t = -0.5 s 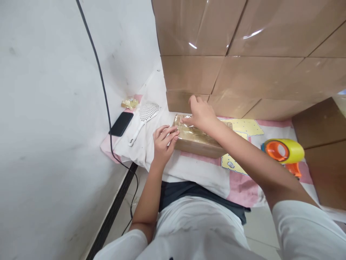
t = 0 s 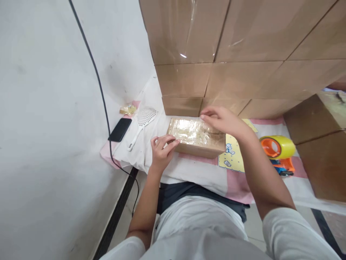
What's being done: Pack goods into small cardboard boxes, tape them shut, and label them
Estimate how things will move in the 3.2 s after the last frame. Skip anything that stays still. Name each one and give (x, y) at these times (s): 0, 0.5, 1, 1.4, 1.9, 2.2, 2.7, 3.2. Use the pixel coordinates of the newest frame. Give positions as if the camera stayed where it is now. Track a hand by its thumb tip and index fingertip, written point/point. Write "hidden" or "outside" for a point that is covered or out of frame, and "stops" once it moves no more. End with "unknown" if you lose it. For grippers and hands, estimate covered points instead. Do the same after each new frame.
small cardboard box: (196, 136) (188, 130) (190, 132) stops
small label sticker: hidden (228, 163) (228, 163) (228, 162) (218, 152) (216, 152) (215, 147) (215, 148)
left hand: (174, 144)/(180, 142) (172, 146)/(167, 137) (177, 148)/(171, 137) (179, 153)/(177, 140) (180, 152)/(177, 139) (182, 154)/(177, 139) (182, 153)/(176, 141) (181, 153)/(174, 140)
right hand: (202, 117)/(201, 117) (259, 161)/(255, 159) (236, 151)/(229, 147) (233, 162)/(227, 164) (220, 150)/(219, 151) (218, 155)/(214, 154) (217, 155)/(211, 147) (217, 158)/(212, 148)

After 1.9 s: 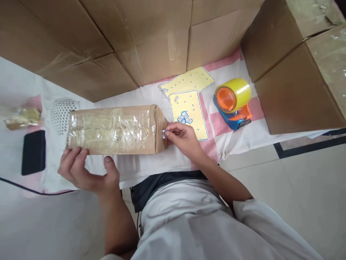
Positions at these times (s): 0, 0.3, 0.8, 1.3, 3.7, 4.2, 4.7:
small label sticker: (164, 134) (164, 132) (161, 127) (162, 128) hidden hidden hidden
left hand: (111, 158)/(86, 148) (118, 156)/(88, 147) stops
right hand: (164, 132)/(166, 130) (165, 137)/(162, 137) (165, 137)/(157, 128) (167, 141)/(159, 129) unknown

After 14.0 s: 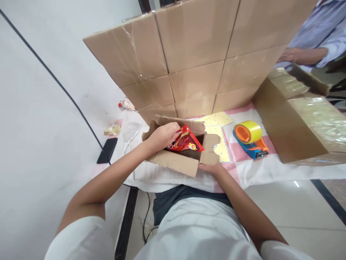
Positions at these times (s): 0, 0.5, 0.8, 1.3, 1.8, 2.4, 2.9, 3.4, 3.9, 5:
small cardboard box: hidden (177, 147) (177, 147) (178, 145) (180, 138) (175, 132) stops
tape dispenser with yellow tape roll: (250, 138) (250, 138) (250, 138) (250, 138) (250, 138) (230, 135) (221, 126) (222, 128) (222, 126) (224, 129)
strip of clear tape: hidden hidden hidden hidden hidden hidden hidden (223, 147) (222, 149) (218, 155)
left hand: (180, 131)/(178, 135) (161, 133)/(165, 124) (149, 180)/(160, 146) (154, 143)/(152, 133) (177, 151)/(175, 137) (198, 157)/(199, 151) (219, 137)/(219, 142) (225, 143)/(222, 145) (226, 146)/(223, 145) (223, 156)/(218, 154)

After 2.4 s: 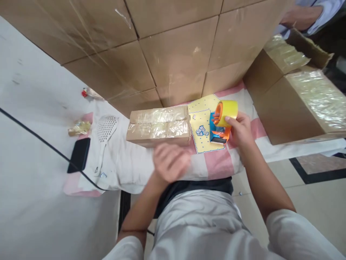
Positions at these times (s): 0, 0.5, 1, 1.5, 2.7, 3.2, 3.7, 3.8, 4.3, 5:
tape dispenser with yellow tape roll: (223, 121) (213, 112) (215, 113) (215, 112) (216, 114) (219, 118) (243, 116) (243, 118) (240, 121) (240, 121)
strip of clear tape: hidden hidden (217, 136) (216, 138) (211, 145) (213, 142) (205, 145) (199, 144) (197, 147) (157, 121)
left hand: (191, 155)/(191, 147) (213, 126)/(213, 131) (219, 132)/(216, 134) (220, 135)/(216, 134) (217, 146)/(211, 143) (216, 145)/(211, 144) (207, 141)/(205, 141) (202, 139)/(199, 138) (201, 141)/(196, 139) (132, 128)/(123, 120)
right hand: (222, 116)/(219, 114) (228, 101)/(210, 105) (233, 98)/(217, 108) (210, 111)/(211, 110) (218, 103)/(216, 113) (233, 94)/(216, 106) (269, 97)/(239, 101) (258, 100)/(238, 105) (234, 127)/(237, 117) (185, 117)/(196, 125)

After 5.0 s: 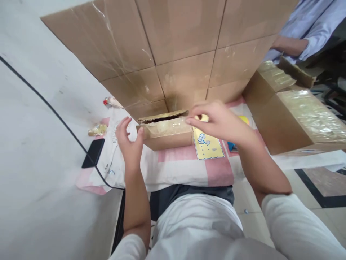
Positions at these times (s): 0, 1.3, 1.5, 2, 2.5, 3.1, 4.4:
small cardboard box: (167, 131) (166, 131) (167, 130) (159, 129) stops
left hand: (144, 130)/(138, 123) (143, 132)/(146, 126) (142, 133)/(146, 125) (129, 138)/(133, 128) (127, 139)/(132, 129) stops
right hand: (186, 121)/(194, 128) (168, 108)/(172, 103) (186, 136)/(191, 114) (209, 134)/(204, 126) (206, 134)/(203, 136) (209, 133)/(205, 135) (203, 138)/(206, 134)

